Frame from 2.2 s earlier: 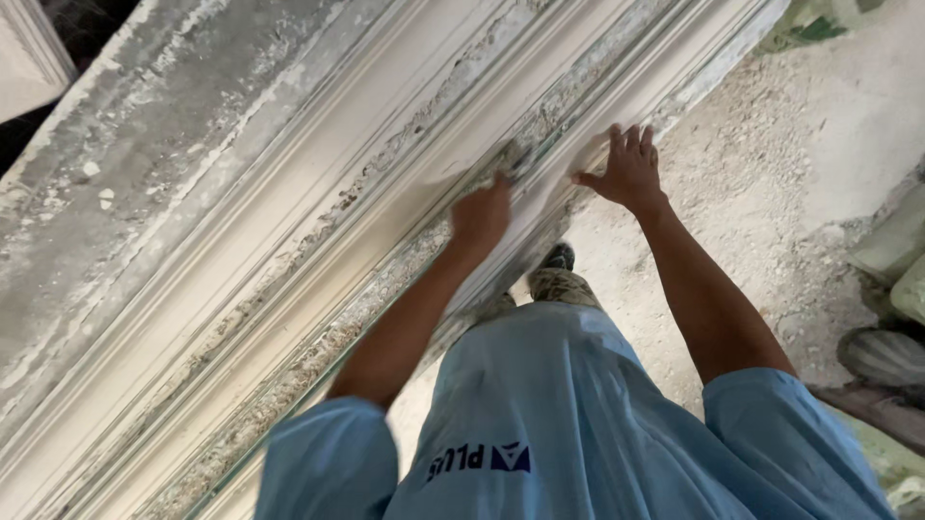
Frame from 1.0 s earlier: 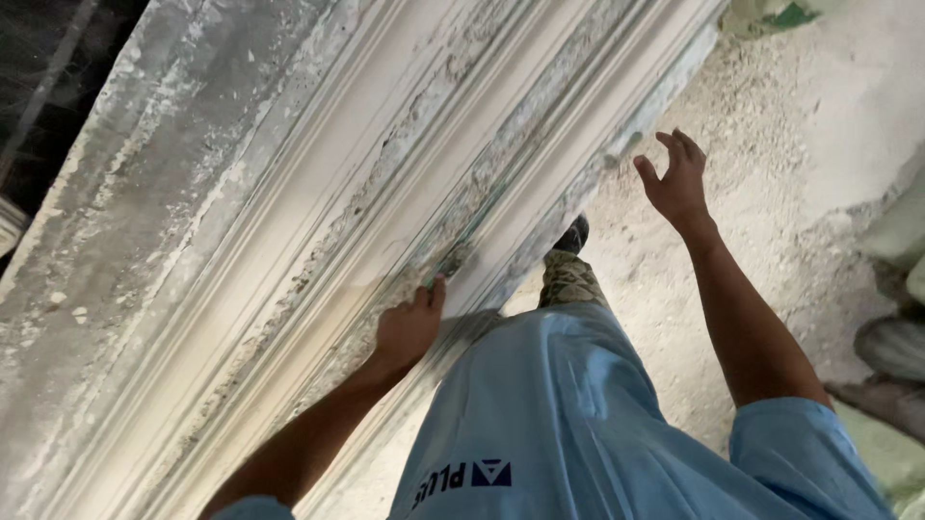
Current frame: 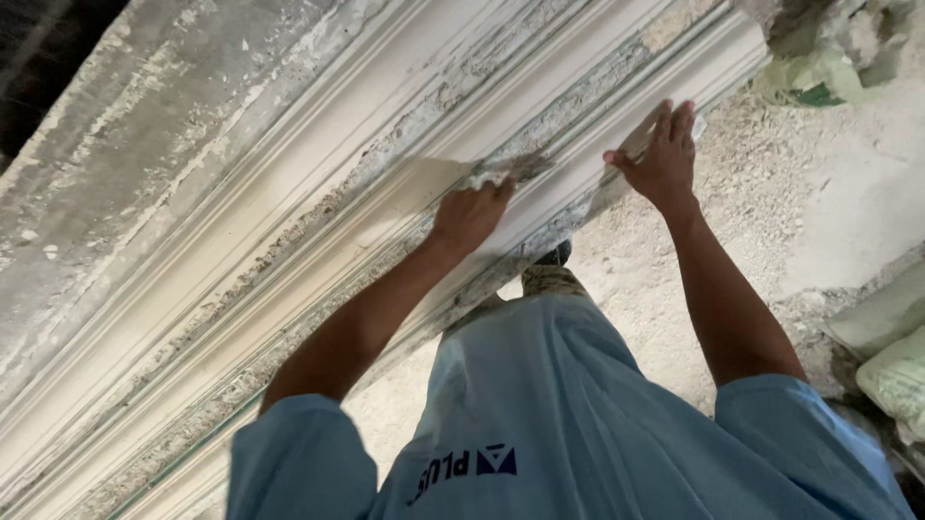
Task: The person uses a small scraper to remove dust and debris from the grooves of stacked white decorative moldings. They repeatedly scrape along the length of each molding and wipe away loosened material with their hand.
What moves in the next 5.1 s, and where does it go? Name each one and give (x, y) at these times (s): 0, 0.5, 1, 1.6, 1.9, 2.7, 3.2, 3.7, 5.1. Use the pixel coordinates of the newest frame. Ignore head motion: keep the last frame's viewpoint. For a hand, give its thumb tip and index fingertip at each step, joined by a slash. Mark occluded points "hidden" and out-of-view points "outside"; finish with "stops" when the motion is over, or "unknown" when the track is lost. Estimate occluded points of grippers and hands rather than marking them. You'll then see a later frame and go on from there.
small metal scraper: (520, 172) (579, 140) (559, 158) (486, 201) (665, 48) (714, 30) (698, 30) (687, 33) (625, 155)
left hand: (494, 205)/(505, 180) (550, 171)/(562, 144) (536, 185)/(546, 164) (479, 225)/(471, 193) (645, 73)/(642, 45) (708, 38)/(699, 35) (686, 48)/(681, 39) (687, 50)/(671, 29) (597, 181)/(613, 151)
right hand: (596, 152)/(673, 92) (597, 153)/(680, 96) (592, 162)/(672, 108) (591, 164)/(670, 111) (595, 168)/(666, 111) (590, 164)/(662, 114) (589, 169)/(663, 117) (592, 168)/(662, 116) (758, 104)/(699, 87)

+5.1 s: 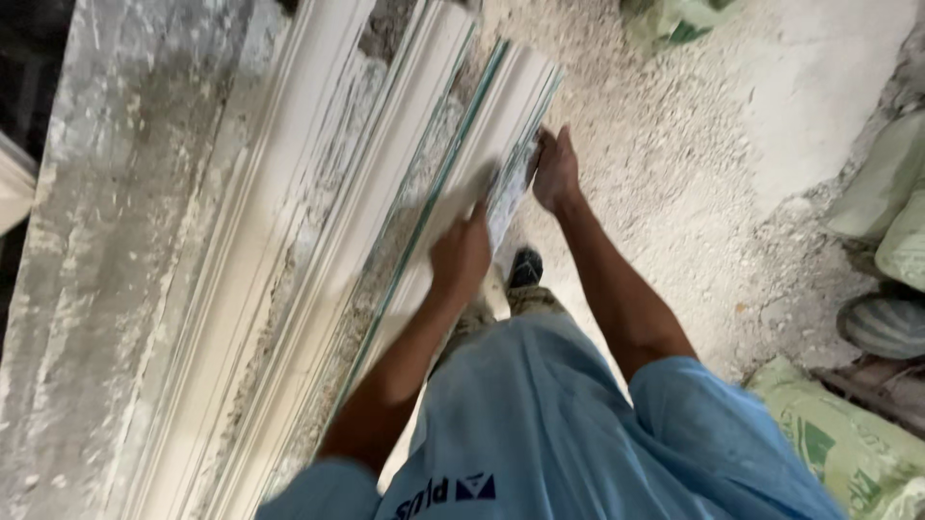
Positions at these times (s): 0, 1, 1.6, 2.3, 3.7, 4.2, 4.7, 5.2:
small metal scraper: (488, 191) (514, 147) (508, 190) (553, 83) outside outside outside outside
left hand: (475, 224)/(478, 192) (509, 173)/(508, 134) (501, 214)/(503, 182) (554, 97)/(542, 73) outside outside outside outside
right hand: (571, 104)/(521, 107) (557, 96)/(516, 94) (565, 108)/(524, 105) (568, 110)/(520, 100) outside outside outside outside

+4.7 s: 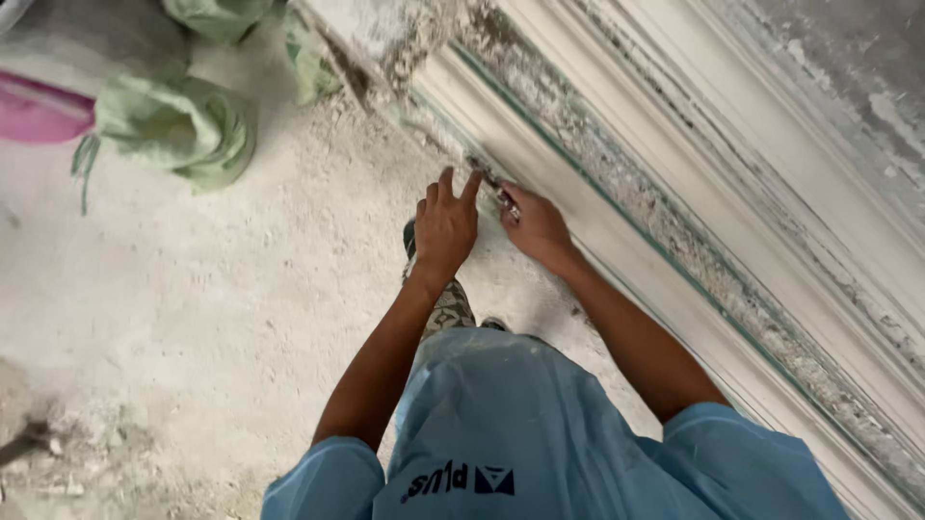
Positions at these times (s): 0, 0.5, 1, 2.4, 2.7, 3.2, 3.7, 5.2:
small metal scraper: (490, 181) (478, 181) (428, 138) (381, 96) (349, 174) (423, 141) (503, 196) (583, 266)
left hand: (466, 208)/(474, 173) (471, 201)/(471, 193) (420, 152)/(421, 137) (373, 104)/(384, 126) (357, 164)/(346, 185) (384, 145)/(415, 137) (475, 168)/(494, 184) (558, 242)/(577, 251)
right hand: (503, 209)/(500, 177) (480, 206)/(478, 175) (433, 158)/(429, 129) (468, 229)/(468, 214) (488, 240)/(492, 226) (565, 320)/(601, 341) (574, 306)/(614, 344) (587, 315)/(623, 333)

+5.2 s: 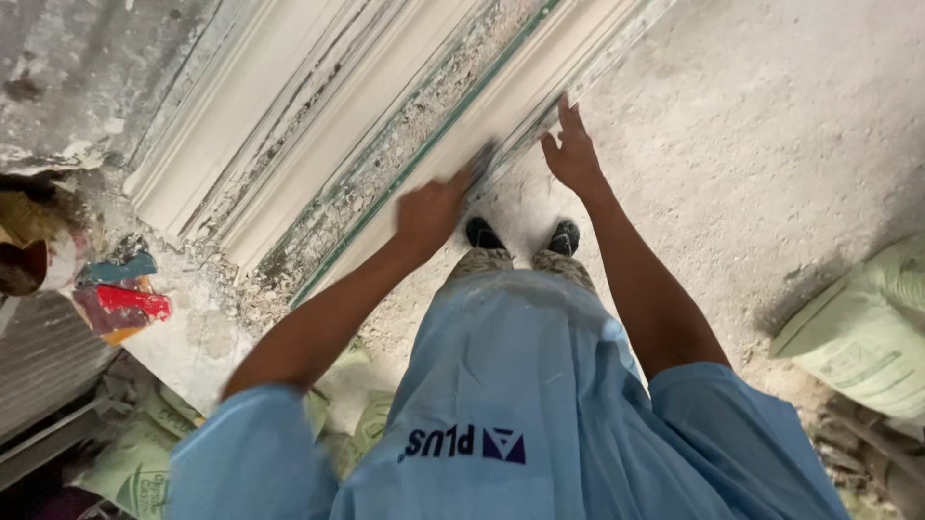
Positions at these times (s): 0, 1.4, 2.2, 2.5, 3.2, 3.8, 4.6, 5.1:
small metal scraper: (478, 162) (527, 124) (577, 54) (545, 86) (594, 19) outside outside outside
left hand: (453, 191)/(463, 168) (503, 145)/(511, 119) (546, 93)/(562, 55) (518, 120)/(529, 91) (567, 46)/(571, 29) outside outside outside
right hand: (542, 134)/(564, 89) (536, 144)/(564, 105) (625, 47)/outside (639, 32)/outside (720, 90)/(722, 76) outside outside outside

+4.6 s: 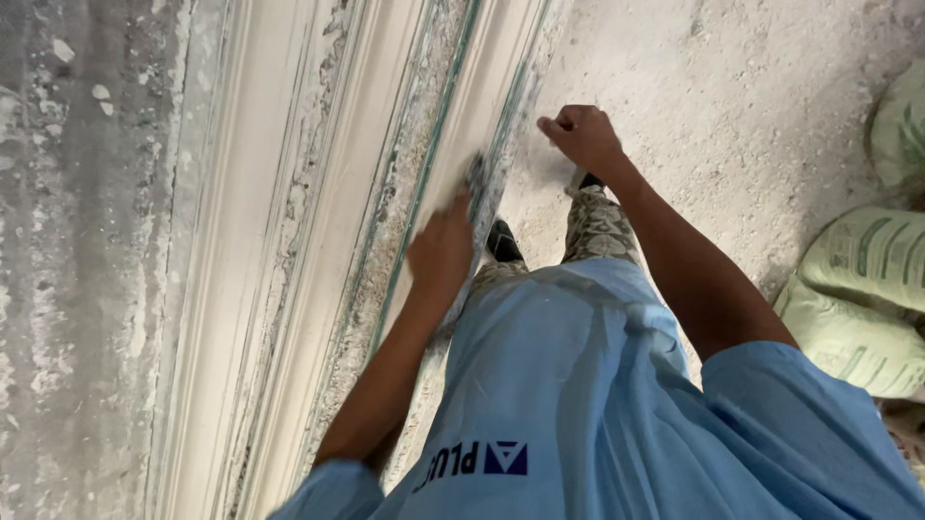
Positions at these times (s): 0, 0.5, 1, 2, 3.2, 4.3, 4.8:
small metal scraper: (474, 179) (497, 46) outside outside outside outside outside
left hand: (462, 217)/(461, 191) (484, 67)/(479, 66) (506, 45)/(504, 8) outside outside outside outside
right hand: (546, 122)/(554, 130) (548, 3)/outside outside outside outside outside outside

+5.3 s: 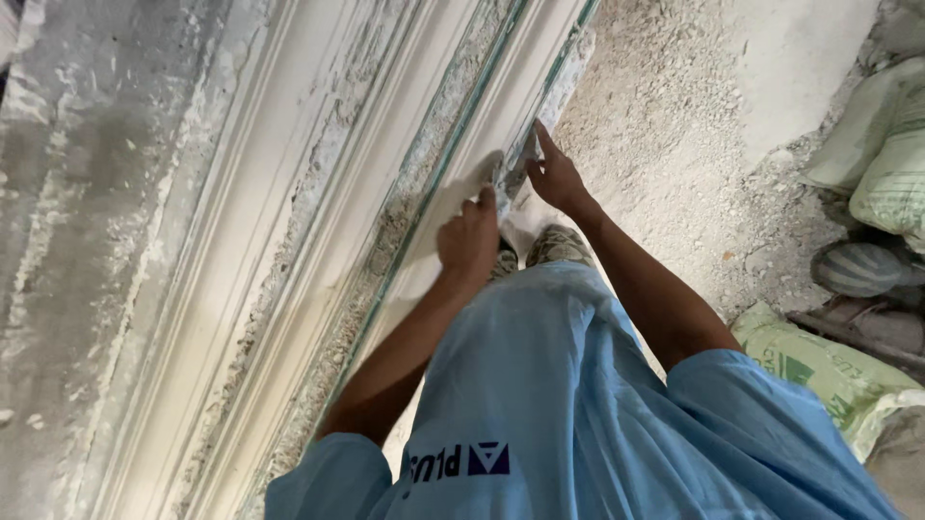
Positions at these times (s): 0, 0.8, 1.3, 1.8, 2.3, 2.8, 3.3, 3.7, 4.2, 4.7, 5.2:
small metal scraper: (496, 175) (494, 172) (507, 141) (500, 146) (508, 128) (547, 69) (476, 213) (429, 309) (414, 506) outside outside
left hand: (490, 215)/(489, 190) (486, 203)/(486, 176) (486, 188)/(486, 157) (486, 185)/(490, 156) (498, 161)/(496, 135) (522, 113)/(526, 87) (590, 57)/(596, 9) (459, 327)/(441, 324) (433, 505)/(437, 501) outside outside
right hand: (519, 155)/(532, 102) (533, 120)/(551, 67) (534, 119)/(553, 63) (529, 132)/(552, 78) (535, 129)/(555, 76) (598, 66)/(595, 63) (585, 87)/(590, 102) (514, 242)/(530, 229) (456, 486)/(422, 479) outside outside

